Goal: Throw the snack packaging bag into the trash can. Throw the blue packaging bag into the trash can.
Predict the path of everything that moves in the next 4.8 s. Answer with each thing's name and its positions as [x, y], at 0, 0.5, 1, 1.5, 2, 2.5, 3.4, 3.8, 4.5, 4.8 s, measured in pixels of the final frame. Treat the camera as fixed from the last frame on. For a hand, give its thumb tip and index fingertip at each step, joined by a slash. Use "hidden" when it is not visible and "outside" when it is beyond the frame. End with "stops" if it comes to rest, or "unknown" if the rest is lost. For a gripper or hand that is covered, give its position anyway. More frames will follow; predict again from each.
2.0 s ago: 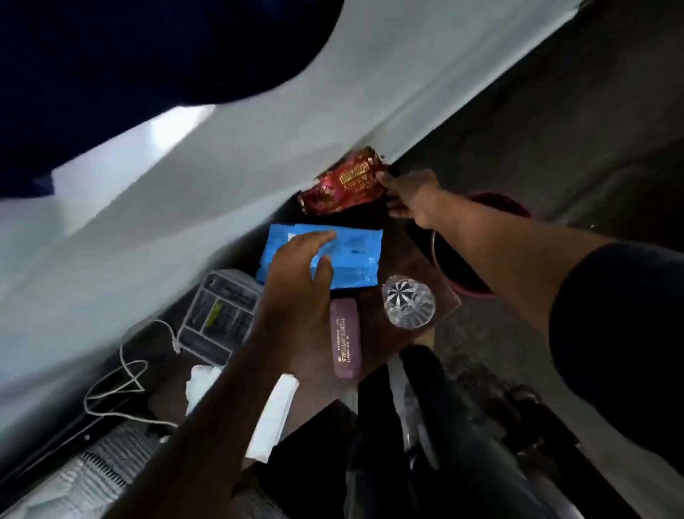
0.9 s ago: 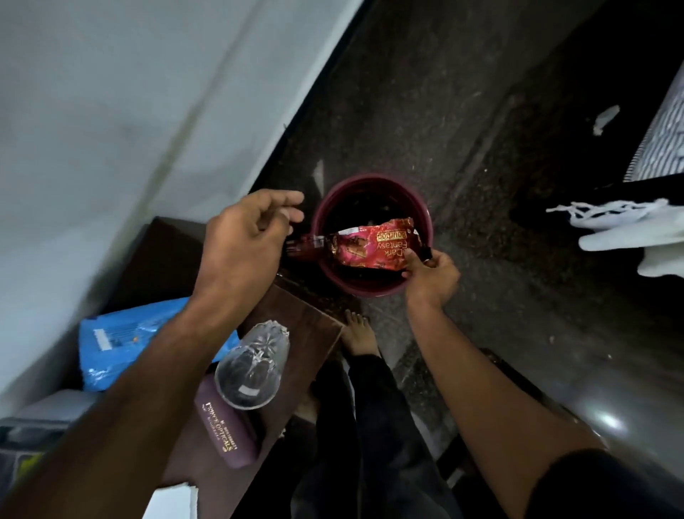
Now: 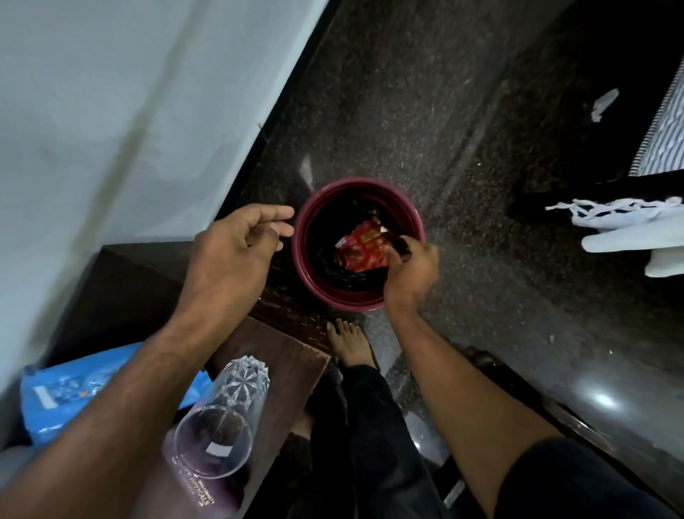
red snack wrapper: [363, 247] [360, 250] [361, 257] [332, 281] stops
blue packaging bag: [91, 387] [91, 387] [91, 387] [91, 387] [91, 387] [95, 403] [3, 376] [241, 244] [360, 252] [353, 256]
left hand: [273, 225]/[293, 208] [265, 245]/[286, 226] [233, 248]/[256, 229] [102, 340]/[105, 313] [76, 475]/[68, 455] [87, 460]/[103, 439] [65, 388]/[74, 373] [246, 275]/[261, 282] [376, 298]/[365, 270] [369, 313]/[358, 286]
right hand: [394, 249]/[407, 238] [397, 241]/[405, 235] [387, 263]/[419, 224] [277, 249]/[264, 234] [89, 369]/[64, 357] [124, 376]/[114, 332] [154, 362]/[114, 316] [339, 266]/[346, 231] [393, 260]/[398, 259] [392, 270]/[396, 267]

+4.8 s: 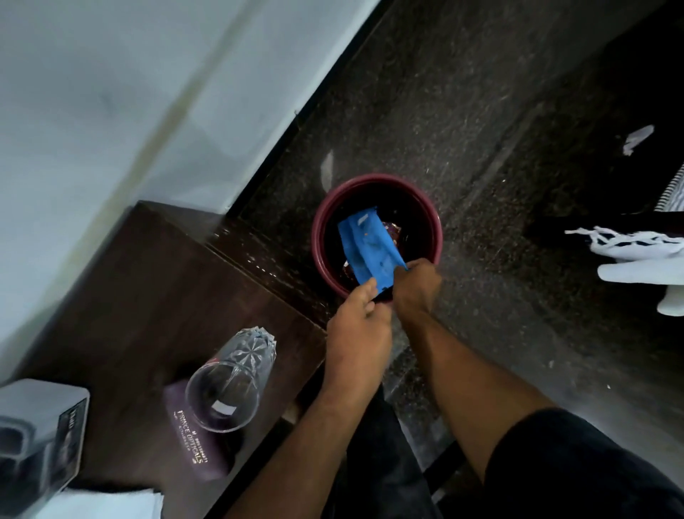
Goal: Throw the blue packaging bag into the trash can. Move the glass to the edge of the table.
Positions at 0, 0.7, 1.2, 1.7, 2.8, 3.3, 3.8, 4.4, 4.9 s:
blue packaging bag: [371, 249] [349, 270] stops
clear drinking glass: [232, 381] [232, 381] [232, 381] [227, 386] [200, 369] [66, 299] [65, 282] [57, 296] outside
left hand: [384, 302]/[375, 277] [381, 336]/[386, 303] [243, 481]/[252, 444] [204, 437]/[157, 386] [202, 416]/[141, 370] [73, 345]/outside [78, 323]/[14, 283] [70, 339]/[2, 300] outside
right hand: [406, 270]/[410, 268] [398, 269]/[390, 254] [264, 301]/[236, 288] [236, 392]/[180, 360] [204, 419]/[174, 342] [78, 343]/[44, 263] [77, 325]/[41, 245] [90, 335]/[43, 253] outside

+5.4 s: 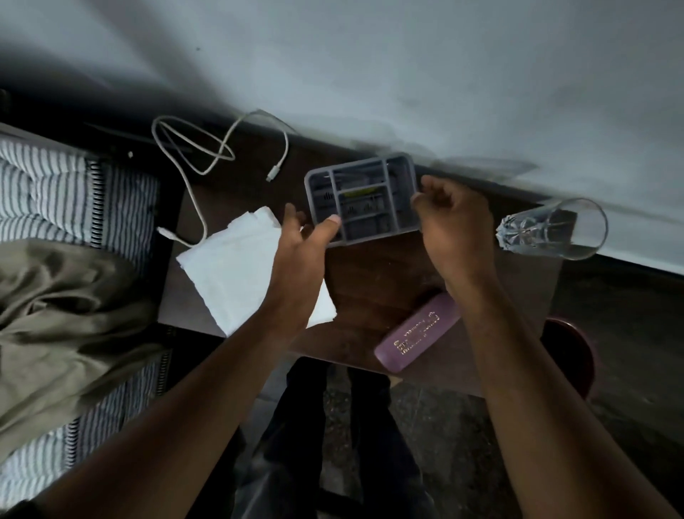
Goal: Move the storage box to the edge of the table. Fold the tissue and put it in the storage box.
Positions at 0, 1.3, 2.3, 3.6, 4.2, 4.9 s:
gray compartment storage box: [362, 199] [398, 197] stops
white tissue: [240, 270] [240, 270] [240, 270] [240, 270] [263, 285] [262, 290]
left hand: [336, 220]/[300, 205] [369, 213]/[361, 177] [353, 339]/[376, 315] [221, 313]/[227, 292] [245, 293]/[255, 287] [187, 299]/[181, 277]
right hand: [416, 190]/[423, 173] [447, 233]/[445, 203] [461, 299]/[459, 275] [305, 267]/[314, 241] [266, 282]/[278, 274] [272, 275]/[277, 277]

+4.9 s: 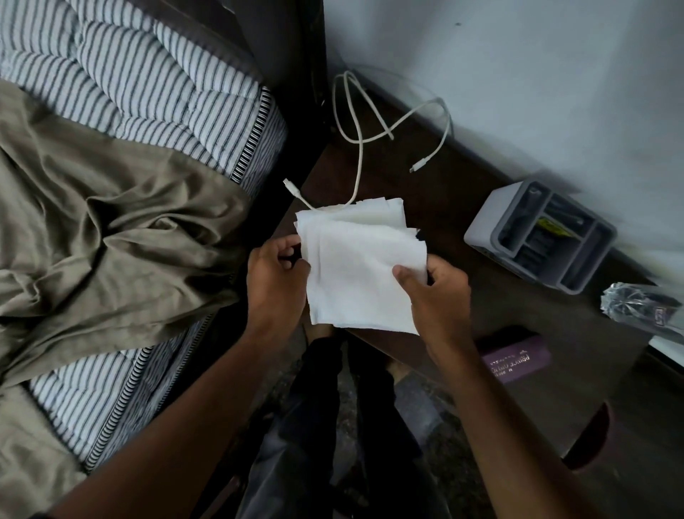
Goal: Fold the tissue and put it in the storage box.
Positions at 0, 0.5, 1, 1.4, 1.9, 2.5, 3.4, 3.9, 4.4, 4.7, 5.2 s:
white tissue: [363, 275] [347, 284] [342, 249] [346, 250] [353, 248] [430, 274] [432, 288] [444, 260] [460, 299] [480, 296] [509, 300]
left hand: [300, 263]/[299, 239] [319, 287]/[298, 240] [344, 283]/[355, 268] [339, 273]/[342, 256] [342, 273]/[348, 252] [402, 274]/[355, 248] [413, 276]/[401, 269] [454, 261]/[447, 270] [463, 269]/[460, 268] [473, 295]/[467, 285] [478, 322]/[470, 313]
right hand: [399, 268]/[400, 272] [379, 280]/[382, 275] [379, 237]/[382, 225] [361, 239]/[376, 232] [365, 259]/[374, 258] [441, 286]/[438, 269] [461, 283]/[460, 286] [426, 301]/[431, 288] [477, 310]/[469, 306] [494, 313]/[489, 306] [496, 336]/[502, 328]

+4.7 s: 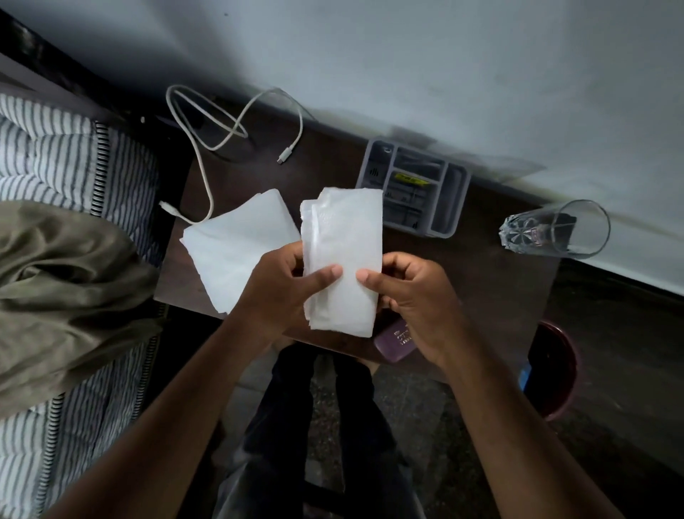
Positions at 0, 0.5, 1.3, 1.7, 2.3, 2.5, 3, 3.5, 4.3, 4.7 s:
white tissue: [343, 261] [379, 259] [419, 215] [445, 170] [471, 84] [458, 100] [459, 116] [451, 110] [446, 108] [441, 123]
left hand: [338, 262]/[334, 254] [360, 287]/[351, 281] [401, 215]/[392, 214] [424, 192]/[411, 188] [419, 123]/[394, 141] [417, 135]/[391, 157] [411, 174]/[401, 169] [414, 153]/[397, 149] [419, 158]/[398, 126] [453, 131]/[442, 113]
right hand: [360, 274]/[362, 269] [379, 296]/[383, 287] [425, 237]/[423, 231] [435, 211]/[440, 206] [460, 133]/[466, 130] [453, 140]/[459, 136] [450, 162]/[458, 144] [448, 158]/[462, 133] [449, 150]/[457, 146] [439, 192]/[435, 161]

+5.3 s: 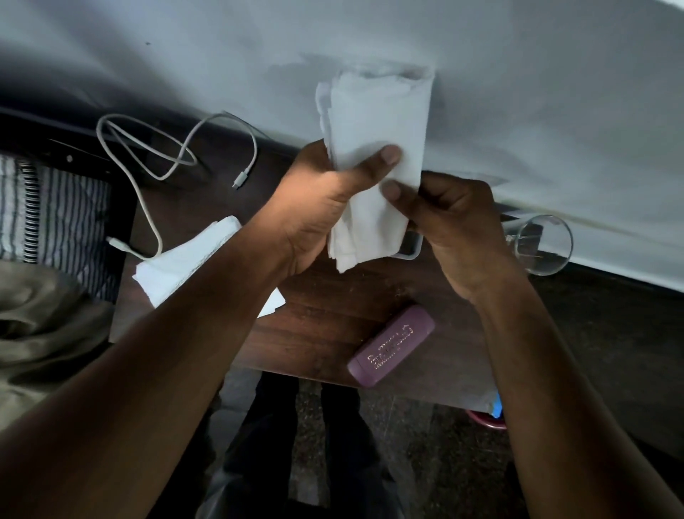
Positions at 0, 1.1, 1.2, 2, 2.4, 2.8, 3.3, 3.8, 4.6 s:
white tissue: [374, 161] [408, 117] [409, 120] [410, 133] [402, 146] [405, 148] [409, 157] [396, 157] [399, 155]
left hand: [390, 163]/[389, 154] [379, 167]/[347, 179] [372, 170]/[350, 169] [365, 172]/[362, 145] [363, 180]/[363, 126] [366, 184]/[360, 164] [359, 178]/[351, 177] [370, 188]/[355, 165] [378, 171]/[366, 148]
right hand: [390, 188]/[382, 182] [398, 176]/[406, 171] [397, 181]/[405, 183] [384, 190]/[404, 174] [410, 186]/[419, 174] [403, 195]/[430, 182] [406, 183]/[435, 157] [403, 184]/[417, 168] [401, 181]/[416, 162]

